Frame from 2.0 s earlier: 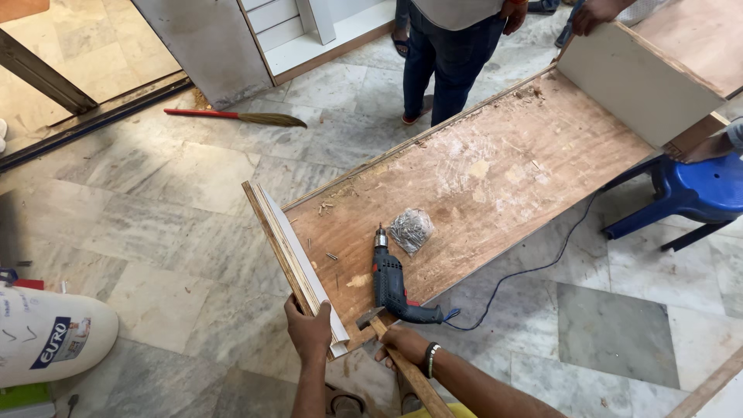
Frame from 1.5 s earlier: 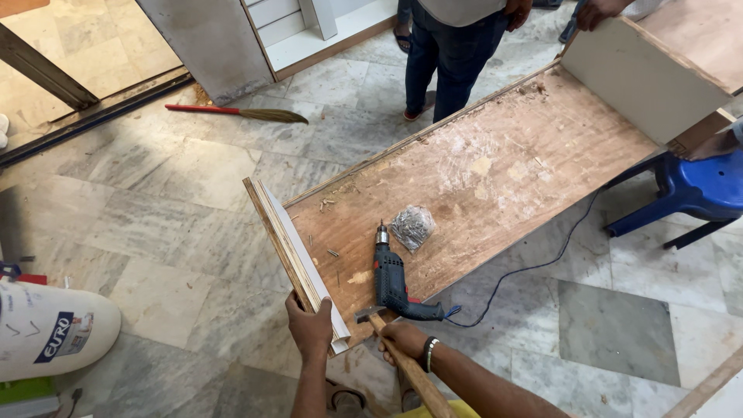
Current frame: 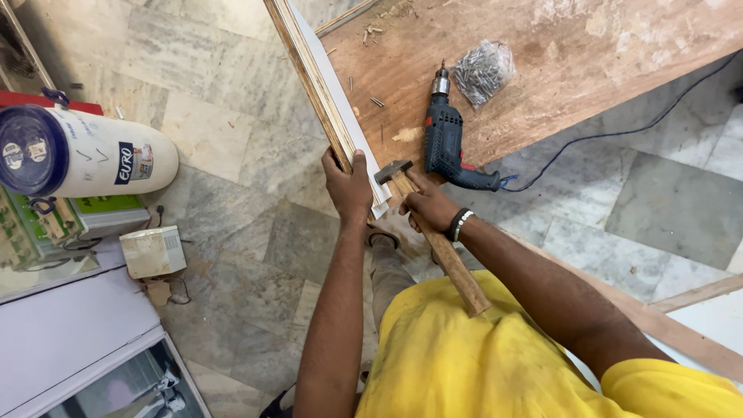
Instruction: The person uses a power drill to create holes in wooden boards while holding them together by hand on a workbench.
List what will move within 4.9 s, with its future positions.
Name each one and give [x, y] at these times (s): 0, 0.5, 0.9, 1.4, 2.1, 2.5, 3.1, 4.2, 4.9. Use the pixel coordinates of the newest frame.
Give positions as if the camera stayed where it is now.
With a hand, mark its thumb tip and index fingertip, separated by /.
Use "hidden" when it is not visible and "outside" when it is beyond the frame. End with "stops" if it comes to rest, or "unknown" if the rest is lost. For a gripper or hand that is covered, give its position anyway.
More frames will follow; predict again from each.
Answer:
wooden-handled hammer: [432, 235] [433, 242] [437, 225] [454, 227] [469, 218] [473, 218] [472, 210] [437, 196] [432, 204]
left hand: [357, 152]/[336, 145] [357, 158]/[329, 149] [355, 143]/[333, 138] [375, 151]/[346, 120] [397, 194]/[370, 160] [392, 190]/[376, 163] [392, 205]/[370, 165] [359, 201]/[356, 172] [359, 204]/[365, 171]
right hand: [408, 200]/[407, 167] [407, 207]/[401, 204] [410, 194]/[404, 165] [433, 194]/[423, 174] [453, 187]/[440, 167] [455, 187]/[442, 168] [459, 172]/[449, 156] [434, 148]/[431, 136] [427, 155]/[419, 146]

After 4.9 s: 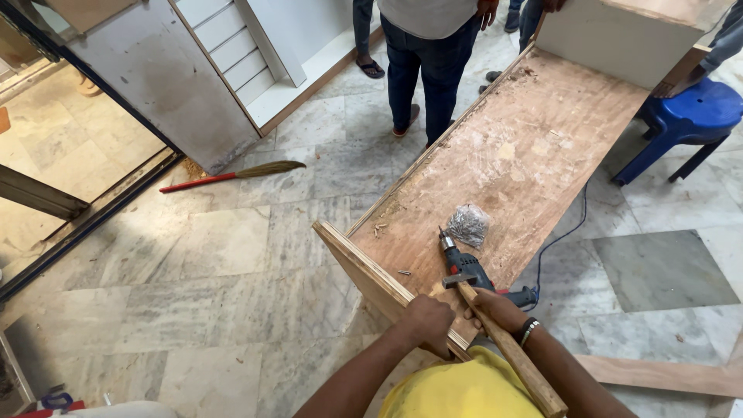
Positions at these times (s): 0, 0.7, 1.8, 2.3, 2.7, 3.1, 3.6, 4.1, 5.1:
wooden-handled hammer: [502, 337] [503, 358] [505, 365] [505, 365] [505, 367] [511, 365] [528, 393] [530, 405] [491, 363]
left hand: [451, 360]/[439, 330] [442, 353]/[430, 333] [442, 355]/[445, 327] [442, 356]/[443, 328] [441, 356]/[443, 329] [442, 357]/[441, 330] [438, 351]/[425, 319] [442, 363]/[431, 329] [445, 364]/[432, 331]
right hand: [475, 297]/[463, 295] [474, 317]/[461, 311] [481, 320]/[470, 321] [480, 321]/[470, 320] [480, 322]/[468, 320] [480, 323]/[472, 313] [483, 352]/[475, 340] [479, 366]/[482, 362] [476, 358]/[468, 336]

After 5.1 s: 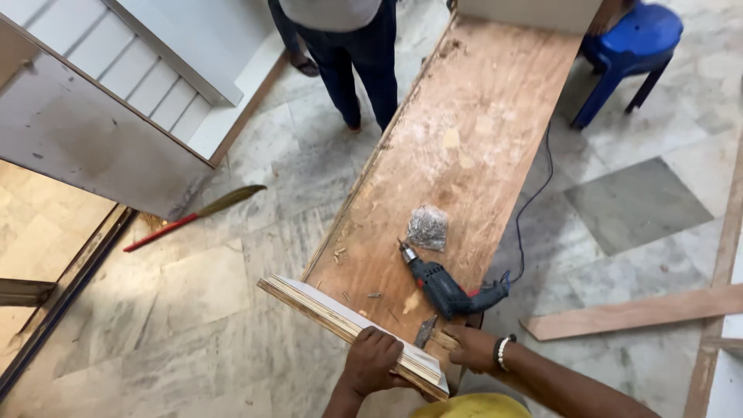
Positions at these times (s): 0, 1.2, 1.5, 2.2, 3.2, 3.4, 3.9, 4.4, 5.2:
wooden-handled hammer: [470, 358] [490, 364] [494, 366] [498, 370] [495, 273] [488, 254] [459, 205] [481, 216] [481, 216]
left hand: [416, 383]/[396, 351] [416, 382]/[404, 348] [415, 380]/[404, 345] [415, 382]/[404, 346] [414, 391]/[408, 361] [417, 391]/[403, 345] [405, 349]/[402, 332] [410, 362]/[404, 333] [417, 370]/[405, 336]
right hand: [453, 358]/[443, 334] [459, 354]/[460, 345] [460, 356]/[462, 347] [465, 361]/[467, 352] [477, 252]/[479, 246] [471, 239]/[477, 220] [459, 202]/[449, 189] [438, 197]/[433, 185] [424, 206]/[420, 202]

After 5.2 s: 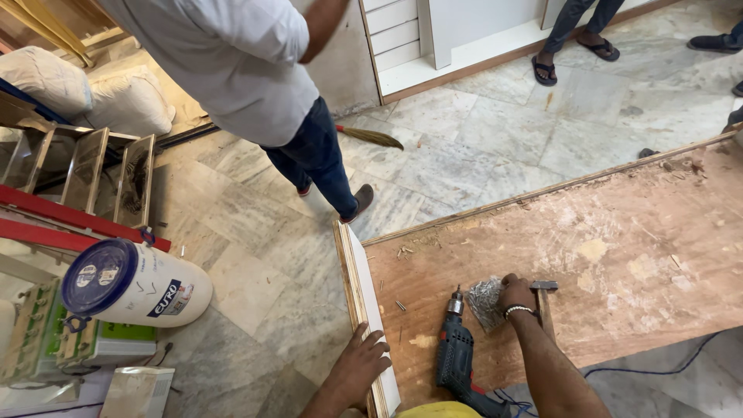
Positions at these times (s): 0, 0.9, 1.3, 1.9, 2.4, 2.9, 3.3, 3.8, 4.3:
dark blue power drill: [455, 354] [455, 354] [455, 354] [455, 354] [452, 353] [454, 348] [456, 343] [477, 372] outside
thin metal nail: hidden [479, 308] [438, 344] [399, 372] [393, 357] [397, 358] [392, 355] [387, 352] [382, 348]
left hand: [367, 400]/[383, 367] [369, 411]/[387, 366] [366, 405]/[391, 368] [401, 378]/[400, 381] [405, 378]/[398, 374] [409, 382]/[401, 377] [404, 378]/[401, 372] [404, 377]/[402, 369] [395, 354]/[400, 357]
right hand: [503, 286]/[503, 279] [483, 311]/[482, 305] [443, 349]/[441, 346] [409, 381]/[409, 377] [460, 365]/[479, 347] [434, 361]/[476, 343] [439, 354]/[481, 342] [472, 375]/[480, 368] outside/[489, 410]

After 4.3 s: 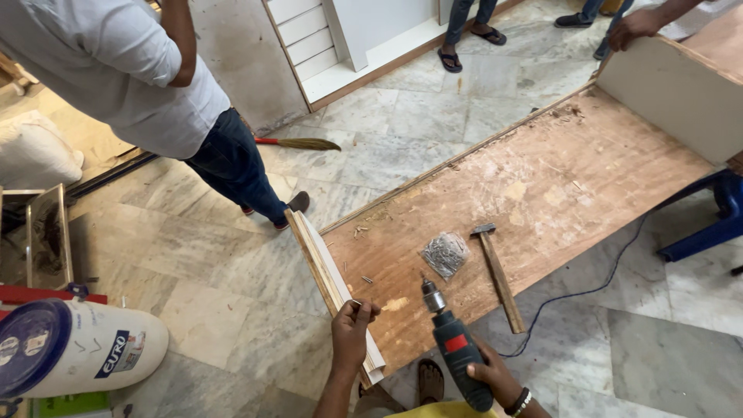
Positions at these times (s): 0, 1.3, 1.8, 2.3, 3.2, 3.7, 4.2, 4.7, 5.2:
dark blue power drill: [460, 351] outside outside [181, 396] [188, 326] [185, 299] [186, 293] [159, 287] [155, 284]
thin metal nail: [356, 303] [273, 406] [265, 345] [281, 304] [285, 256] [294, 258] [284, 256] [287, 270] [274, 270]
left hand: [369, 304]/[374, 307] [273, 409]/[284, 413] [265, 344]/[274, 347] [278, 304]/[282, 309] [287, 266]/[291, 264] [284, 278]/[295, 267] [277, 271]/[291, 259] [283, 283]/[298, 269] [263, 285]/[282, 273]
right hand: [469, 364]/[460, 337] outside outside outside/[268, 369] [214, 363]/[257, 326] [213, 331]/[252, 312] [207, 324]/[249, 306] [181, 323]/[225, 310] [178, 320]/[216, 313]

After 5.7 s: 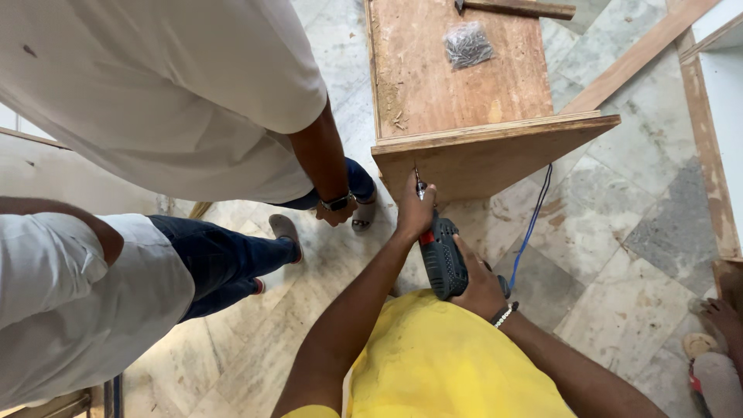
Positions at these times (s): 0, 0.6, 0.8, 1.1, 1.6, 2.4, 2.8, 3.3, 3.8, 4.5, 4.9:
dark blue power drill: [442, 255] [449, 257] [454, 258] [504, 239] [537, 221] [597, 223] [569, 223] [523, 231] [520, 241] [535, 257] [520, 263]
blue power cord: [533, 221] [533, 221] [533, 221] [533, 221] [533, 221] [637, 62] [616, 44] [590, 47] [606, 64] [651, 85] [580, 142]
thin metal nail: [417, 174] [408, 178] [401, 176] [460, 140] [493, 120] [524, 114] [493, 117] [433, 121] [435, 127] [467, 119] [478, 134]
left hand: [434, 186]/[423, 166] [416, 186]/[415, 180] [403, 185]/[413, 186] [493, 178]/[478, 142] [557, 199]/[537, 176] [597, 203]/[575, 174] [571, 207]/[546, 175] [515, 206]/[490, 175] [510, 213]/[489, 181] [524, 222]/[511, 188] [519, 228]/[509, 201]
right hand: [443, 294]/[458, 233] [458, 295]/[464, 236] [471, 294]/[471, 239] [488, 279]/[523, 227] [539, 266]/[567, 206] [667, 131]/[659, 136] [651, 118]/[638, 121] [632, 119]/[619, 125] [656, 152]/[645, 164] [700, 202]/[680, 208] [587, 210]/[604, 187]

